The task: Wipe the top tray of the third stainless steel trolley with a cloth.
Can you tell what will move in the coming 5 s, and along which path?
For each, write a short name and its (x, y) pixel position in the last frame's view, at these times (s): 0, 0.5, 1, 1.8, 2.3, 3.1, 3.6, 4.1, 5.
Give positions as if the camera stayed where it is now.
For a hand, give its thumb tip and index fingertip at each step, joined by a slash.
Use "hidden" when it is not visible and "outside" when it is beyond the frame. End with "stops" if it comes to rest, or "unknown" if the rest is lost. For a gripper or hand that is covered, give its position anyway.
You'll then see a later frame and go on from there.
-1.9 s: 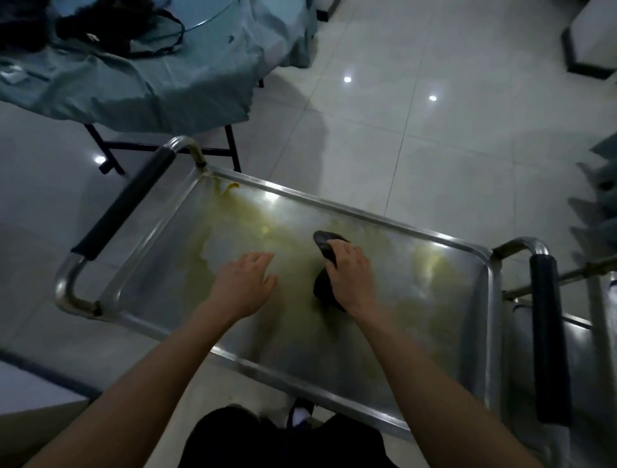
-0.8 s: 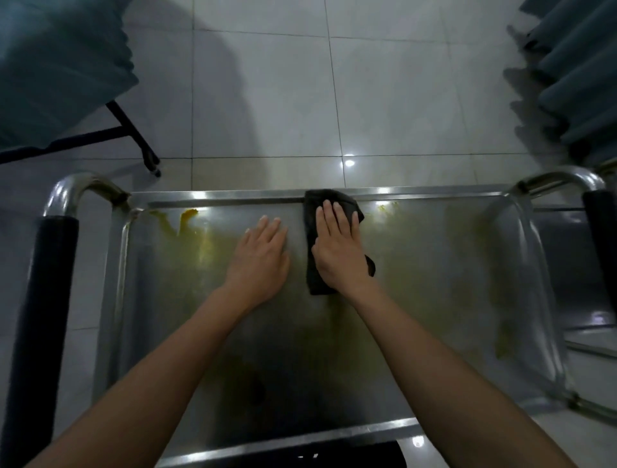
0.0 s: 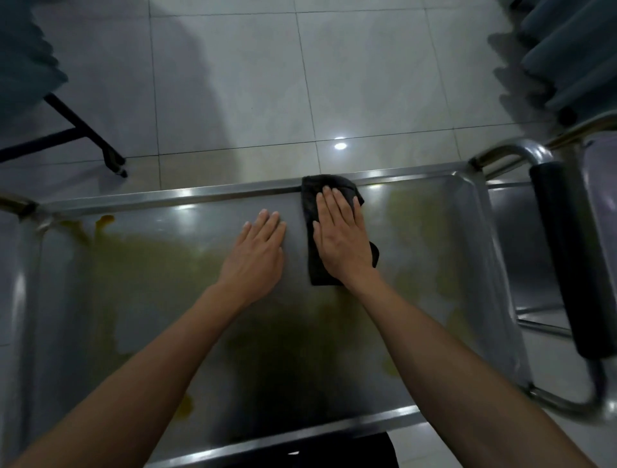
dark folded cloth: (335, 230) (438, 216) (470, 237) (397, 277) (301, 292) (282, 342) (368, 341) (442, 328) (494, 352)
left hand: (281, 245)/(282, 216) (373, 240)/(373, 210) (392, 254)/(390, 224) (308, 297)/(306, 265) (231, 324)/(228, 289) (220, 340)/(216, 304) (308, 333)/(307, 299) (386, 329)/(385, 296) (420, 348)/(420, 316)
right hand: (318, 223)/(325, 195) (424, 207)/(432, 181) (455, 227)/(463, 202) (379, 270)/(388, 241) (280, 289)/(284, 256) (262, 340)/(268, 304) (350, 336)/(357, 303) (423, 322)/(432, 290) (475, 341)/(487, 311)

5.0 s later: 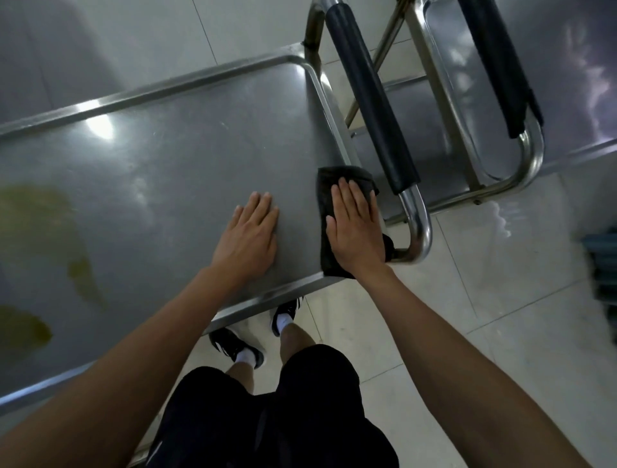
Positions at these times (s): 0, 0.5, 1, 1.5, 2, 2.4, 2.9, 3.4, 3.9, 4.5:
dark folded cloth: (351, 222) (302, 249) (228, 272) (151, 293) (128, 249) (112, 198) (93, 161) (19, 180) outside outside
left hand: (273, 232)/(273, 204) (235, 269)/(235, 237) (152, 305)/(148, 271) (72, 335)/(65, 299) (36, 294)/(28, 259) (32, 234)/(28, 202) outside outside outside outside
right hand: (331, 216)/(340, 185) (281, 245)/(290, 213) (203, 272)/(207, 237) (126, 298)/(125, 263) (102, 252)/(103, 215) (85, 200)/(83, 163) (64, 162)/(64, 127) outside outside outside

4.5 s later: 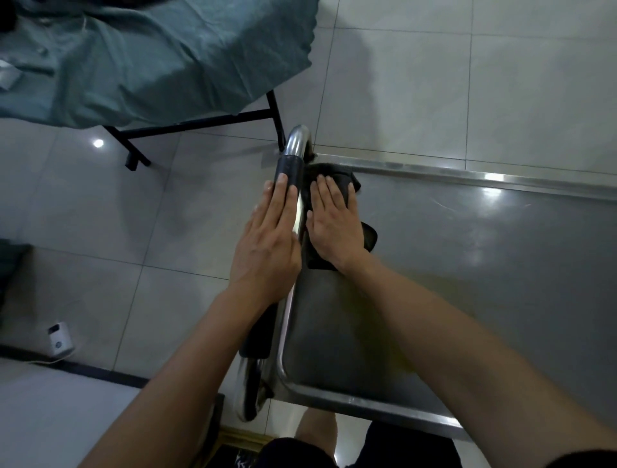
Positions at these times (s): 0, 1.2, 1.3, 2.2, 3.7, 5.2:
dark folded cloth: (335, 216) (423, 283) (442, 288) (540, 349) (315, 349) (356, 186)
left hand: (292, 233)/(287, 187) (360, 266)/(359, 224) (384, 278)/(385, 235) (434, 329)/(433, 286) (286, 292)/(287, 239) (295, 233)/(298, 184)
right hand: (311, 210)/(318, 183) (399, 274)/(413, 244) (418, 277)/(433, 246) (515, 334)/(536, 305) (289, 340)/(305, 305) (335, 180)/(348, 152)

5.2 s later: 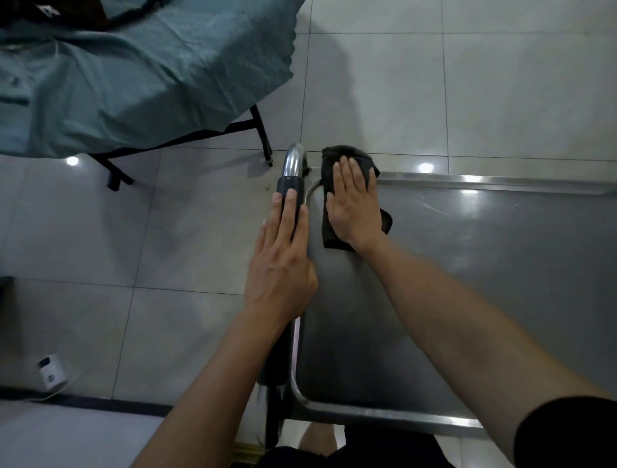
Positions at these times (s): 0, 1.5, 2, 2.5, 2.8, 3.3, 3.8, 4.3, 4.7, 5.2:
dark folded cloth: (352, 198) (374, 381) (393, 315) (393, 236) (412, 209) (430, 251) (420, 350) (470, 378) (478, 330) (470, 251)
left hand: (300, 255)/(299, 206) (324, 316)/(329, 270) (345, 309)/(349, 271) (358, 288)/(358, 254) (369, 279)/(359, 251) (380, 311)/(374, 278) (372, 362)/(368, 325) (390, 371)/(380, 335) (421, 334)/(414, 300) (432, 288)/(420, 259)
right hand: (331, 194)/(341, 165) (350, 372)/(364, 337) (372, 305)/(383, 274) (372, 228)/(377, 199) (393, 204)/(400, 176) (410, 244)/(418, 215) (396, 340)/(407, 307) (446, 368)/(457, 334) (455, 320)/(466, 289) (448, 245)/(454, 215)

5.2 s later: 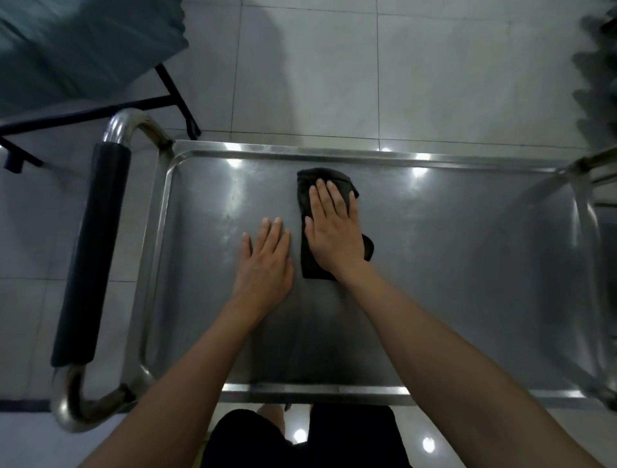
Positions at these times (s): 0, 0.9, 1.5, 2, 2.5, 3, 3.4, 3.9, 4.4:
dark folded cloth: (332, 224) (365, 232) (359, 328) (396, 333) (404, 257) (409, 194) (440, 220) (436, 302) (465, 349)
left hand: (288, 260)/(283, 233) (307, 279)/(303, 253) (308, 342)/(303, 307) (326, 337)/(319, 304) (358, 284)/(348, 256) (377, 260)/(358, 234) (398, 277)/(378, 247) (396, 334)/(388, 299) (414, 357)/(400, 320)
right hand: (309, 218)/(318, 188) (344, 226)/(355, 196) (337, 322)/(350, 289) (373, 323)/(384, 291) (383, 251)/(392, 220) (390, 188)/(395, 159) (420, 213)/(429, 183) (416, 296)/(424, 264) (443, 342)/(453, 309)

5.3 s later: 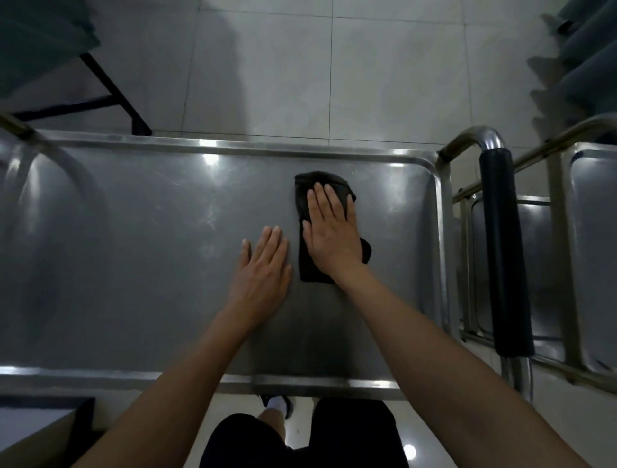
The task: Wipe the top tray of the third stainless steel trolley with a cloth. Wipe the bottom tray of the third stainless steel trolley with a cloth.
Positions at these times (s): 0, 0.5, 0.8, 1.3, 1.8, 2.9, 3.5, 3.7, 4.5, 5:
dark folded cloth: (330, 228) (350, 197) (371, 227) (360, 319) (383, 346) (415, 196) (414, 270) (405, 309) (372, 374) (360, 424)
left hand: (288, 264)/(282, 237) (301, 250)/(293, 226) (313, 271)/(307, 244) (296, 339)/(293, 303) (304, 359)/(303, 322) (338, 258)/(331, 229) (330, 293)/(327, 260) (317, 319)/(318, 284) (290, 380)/(296, 344) outside/(283, 430)
right hand: (307, 222)/(316, 191) (331, 189)/(341, 162) (351, 220)/(364, 191) (340, 310)/(355, 279) (363, 334)/(378, 303) (395, 183)/(415, 159) (397, 254)/(421, 232) (389, 293)/(415, 270) (354, 373)/(371, 344) (355, 425)/(353, 398)

